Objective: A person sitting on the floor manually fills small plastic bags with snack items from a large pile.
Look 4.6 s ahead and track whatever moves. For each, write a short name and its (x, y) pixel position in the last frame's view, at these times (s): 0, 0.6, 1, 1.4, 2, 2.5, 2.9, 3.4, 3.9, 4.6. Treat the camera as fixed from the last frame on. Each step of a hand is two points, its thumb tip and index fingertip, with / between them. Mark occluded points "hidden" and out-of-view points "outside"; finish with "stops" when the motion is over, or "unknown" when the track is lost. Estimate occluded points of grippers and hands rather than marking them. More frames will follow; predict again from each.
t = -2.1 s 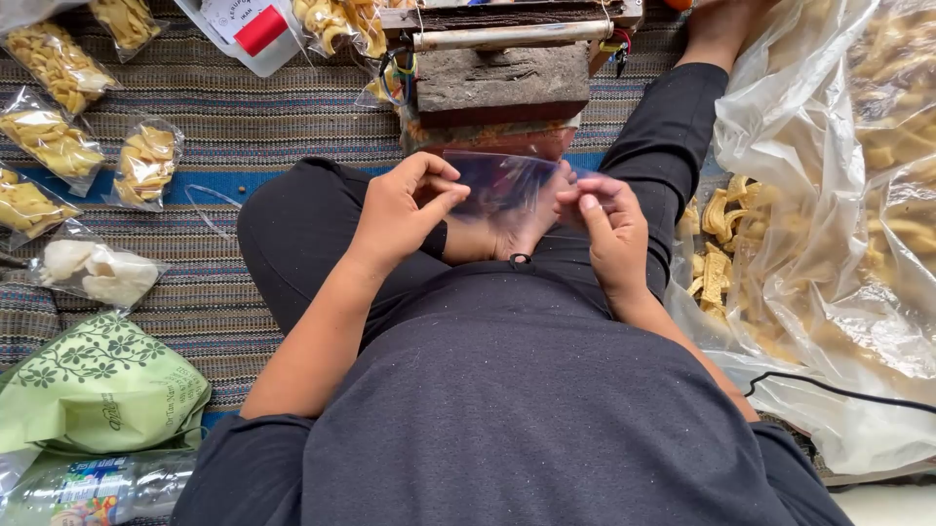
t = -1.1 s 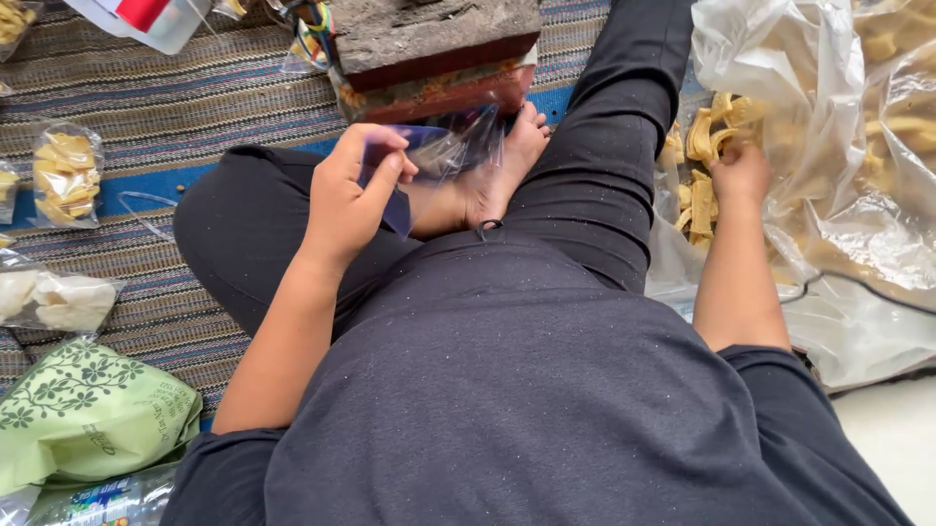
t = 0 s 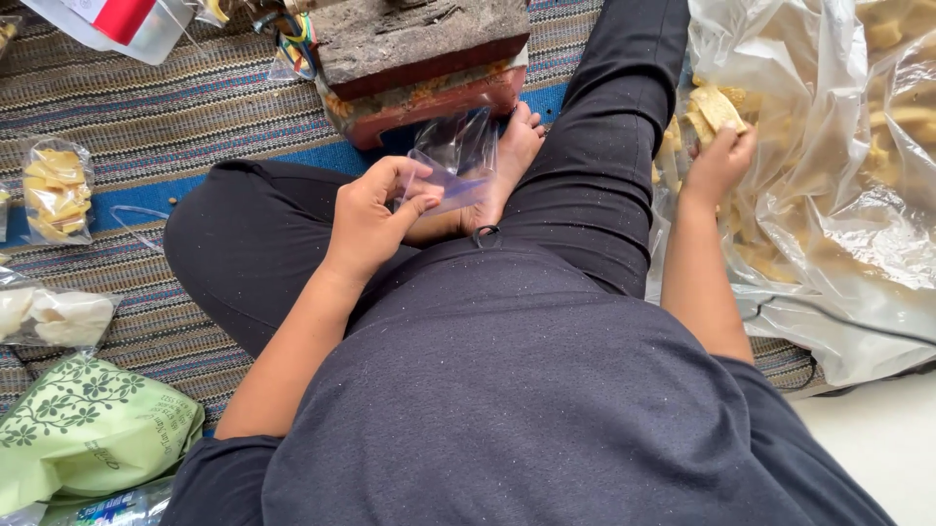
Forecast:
small clear plastic bag: (452, 161) (445, 170) (444, 172) (458, 195) (466, 219) (463, 217) (450, 175) (414, 149) (437, 155) (484, 187)
bunch of yellow crackers: (714, 114) (527, 186) (523, 193) (485, 185) (483, 226) (458, 231) (444, 191) (414, 167) (429, 179) (471, 203)
left hand: (439, 198)/(432, 176) (457, 205)/(449, 174) (455, 210)/(447, 172) (473, 245)/(476, 194) (471, 243)/(476, 200) (459, 230)/(466, 179) (435, 231)/(451, 178) (446, 219)/(404, 109) (429, 185)/(416, 130) (483, 240)/(483, 180)
right hand: (730, 119)/(728, 115) (580, 173)/(563, 158) (571, 180)/(563, 164) (534, 184)/(524, 175) (527, 201)/(537, 174) (469, 252)/(487, 215) (638, 89)/(630, 75) (693, 188)/(711, 166) (690, 206)/(686, 199) (543, 168)/(568, 141)

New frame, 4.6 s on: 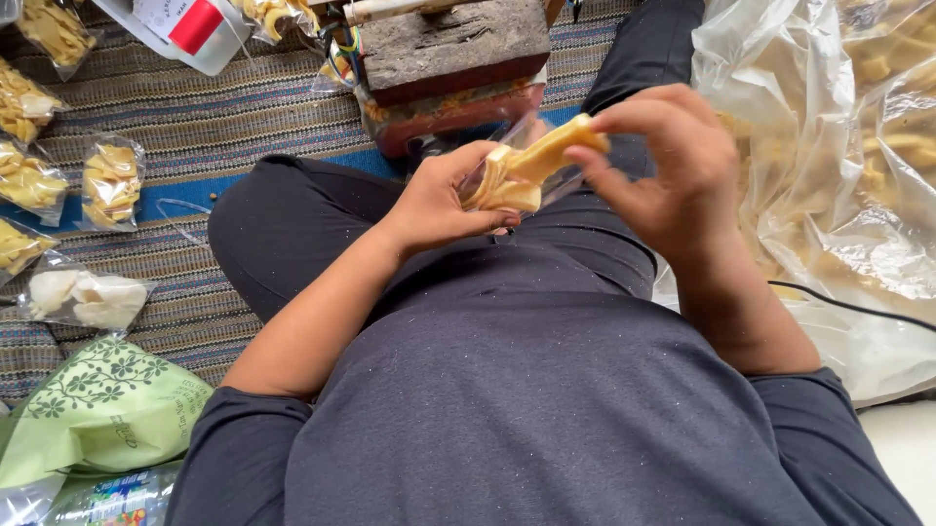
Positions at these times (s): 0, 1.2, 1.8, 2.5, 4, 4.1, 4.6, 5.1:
small clear plastic bag: (515, 172) (527, 168) (557, 144) (540, 184) (524, 180) (523, 178) (524, 176) (517, 172)
bunch of yellow crackers: (502, 187) (519, 184) (548, 168) (528, 198) (500, 200) stops
flat yellow cracker strip: (556, 149) (562, 106) (608, 80) (547, 150) (532, 168) (536, 171) (546, 166) (531, 162)
left hand: (511, 222)/(514, 166) (500, 249)/(512, 136) (523, 231)/(525, 205) (513, 233)/(515, 196) (518, 222)/(516, 174) (508, 220)/(517, 167) (516, 222)/(512, 157) (518, 229)/(516, 165)
right hand: (573, 149)/(598, 121) (554, 165)/(571, 135) (582, 151)/(619, 133) (575, 177)/(574, 188) (573, 158)/(561, 137) (581, 161)/(559, 134) (583, 132)/(592, 118) (548, 161)/(562, 130)

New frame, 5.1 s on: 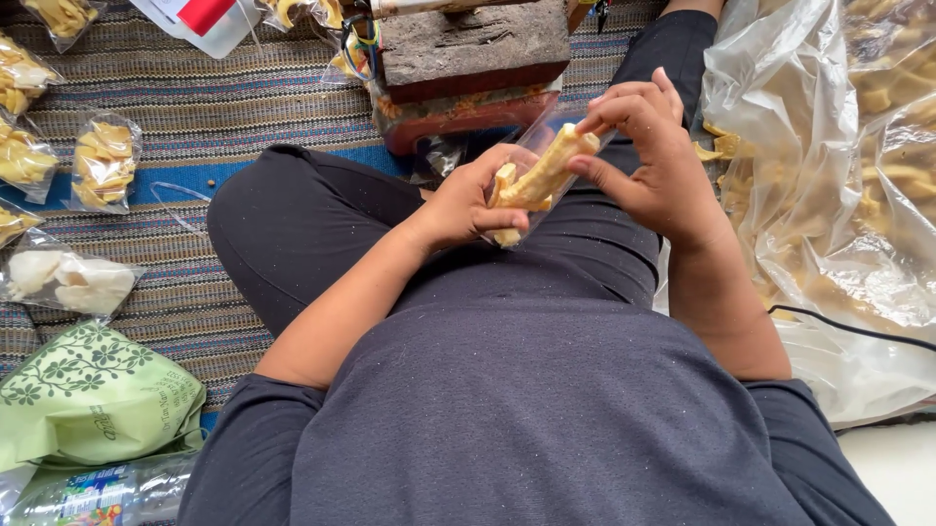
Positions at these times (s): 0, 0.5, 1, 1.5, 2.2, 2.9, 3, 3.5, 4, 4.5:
small clear plastic bag: (535, 175) (532, 182) (537, 180) (554, 202) (516, 172) (502, 148) (506, 151) (495, 103) (493, 97) (493, 96)
bunch of yellow crackers: (509, 202) (515, 206) (525, 192) (542, 216) (504, 186) (493, 154) (495, 162) (487, 128) (487, 122) (485, 121)
flat yellow cracker strip: (550, 167) (526, 190) (548, 181) (553, 206) (522, 181) (506, 149) (509, 159) (498, 108) (495, 97) (494, 95)
left hand: (531, 233)/(532, 168) (529, 226)/(534, 179) (522, 244)/(523, 143) (523, 201)/(524, 191) (484, 142)/(483, 134) (476, 137)/(472, 135) (479, 123)/(472, 123) (453, 44)/(453, 50) (440, 32)/(435, 48) (442, 30)/(434, 50)
right hand: (569, 167)/(586, 137) (580, 165)/(592, 155) (576, 183)/(589, 175) (595, 206)/(609, 200) (584, 154)/(582, 147) (539, 128)/(550, 128) (541, 122)/(553, 125) (536, 37)/(534, 42) (530, 22)/(530, 31) (530, 20)/(531, 29)

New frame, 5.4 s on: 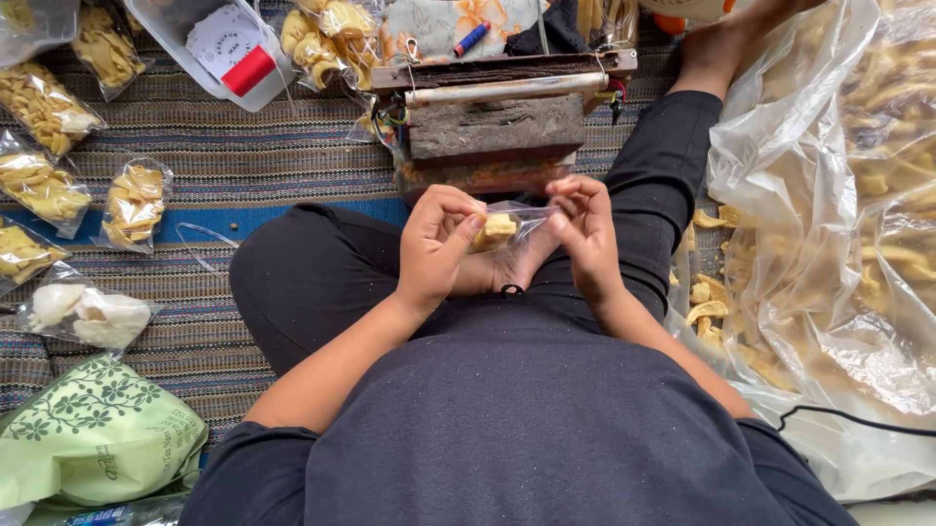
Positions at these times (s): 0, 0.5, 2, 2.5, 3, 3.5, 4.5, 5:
small clear plastic bag: (505, 225) (463, 243) hidden hidden hidden hidden hidden hidden
small clear plastic bag: hidden hidden (510, 251) (501, 253) (515, 240) (523, 247) (526, 241) (529, 233)
bunch of yellow crackers: (491, 231) (446, 258) hidden hidden hidden hidden hidden hidden
flat yellow cracker strip: (500, 226) (456, 252) hidden hidden hidden hidden hidden hidden
left hand: (489, 216)/(483, 217) (415, 203)/(415, 208) (487, 246)/(482, 193) (477, 249)/(500, 239) (496, 288)/(508, 223) (522, 281)/(515, 273) (511, 264)/(506, 262) (511, 262)/(512, 254)
right hand: (548, 216)/(561, 189) (539, 241)/(546, 234) (526, 262)/(527, 260) (508, 275)/(513, 264) (529, 260)/(535, 254) (544, 266)/(543, 263) (648, 218)/(652, 194) (784, 199)/(788, 180)

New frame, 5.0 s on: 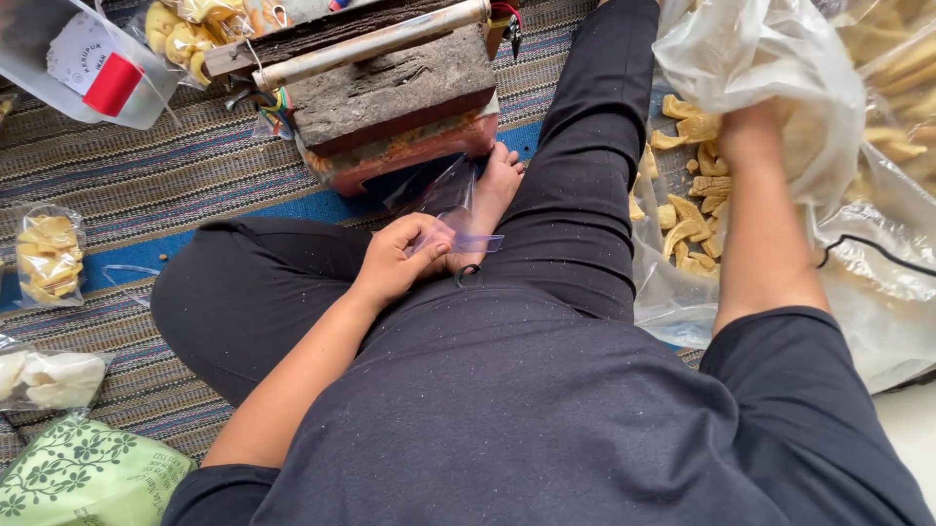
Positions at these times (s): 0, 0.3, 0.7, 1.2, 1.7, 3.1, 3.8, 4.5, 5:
small clear plastic bag: (458, 216) (457, 218) (450, 212) (446, 214) (441, 216) (438, 233) (436, 228) (425, 231) (437, 242)
bunch of curved yellow crackers: hidden hidden hidden (680, 175) (645, 200) (573, 203) (519, 220) (496, 265) (468, 259)
left hand: (445, 250)/(445, 242) (451, 247)/(446, 246) (449, 245)/(447, 243) (444, 242)/(440, 241) (438, 242)/(435, 241) (451, 249)/(442, 246) (461, 266)/(457, 240) (463, 275)/(456, 242) (471, 291)/(465, 240)
right hand: (735, 120)/(738, 98) (689, 132)/(683, 126) (680, 153)/(680, 156) (652, 183)/(690, 172) (634, 222)/(661, 195) (619, 208)/(651, 177) (543, 231)/(586, 208) (516, 268)/(552, 250) (487, 265)/(508, 229)

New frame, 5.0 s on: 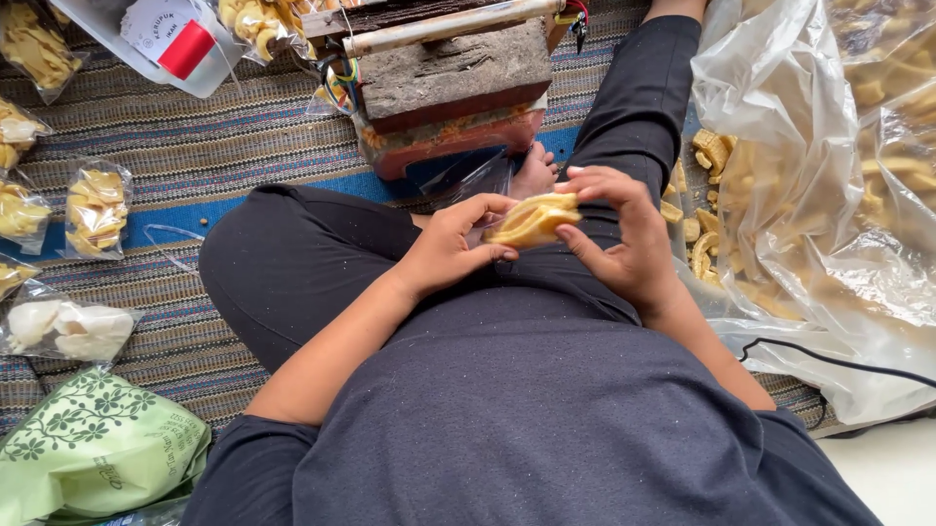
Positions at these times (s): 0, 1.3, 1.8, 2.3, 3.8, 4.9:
small clear plastic bag: (494, 209) (503, 191) (524, 199) (531, 198) (573, 178) (555, 208)
bunch of curved yellow crackers: (532, 221) (495, 218) (508, 220) (518, 219) (553, 204) (546, 237)
curved yellow cracker strip: hidden hidden hidden hidden (727, 76) (541, 196)
left hand: (523, 260)/(522, 209) (517, 252)/(505, 200) (516, 257)/(513, 201) (521, 261)/(526, 187) (559, 243)/(560, 189) (542, 244)/(554, 198)
right hand: (550, 228)/(575, 193) (708, 231)/(733, 184) (723, 177)/(735, 158) (706, 236)/(716, 202) (780, 84)/(839, 42) (592, 218)/(610, 205)

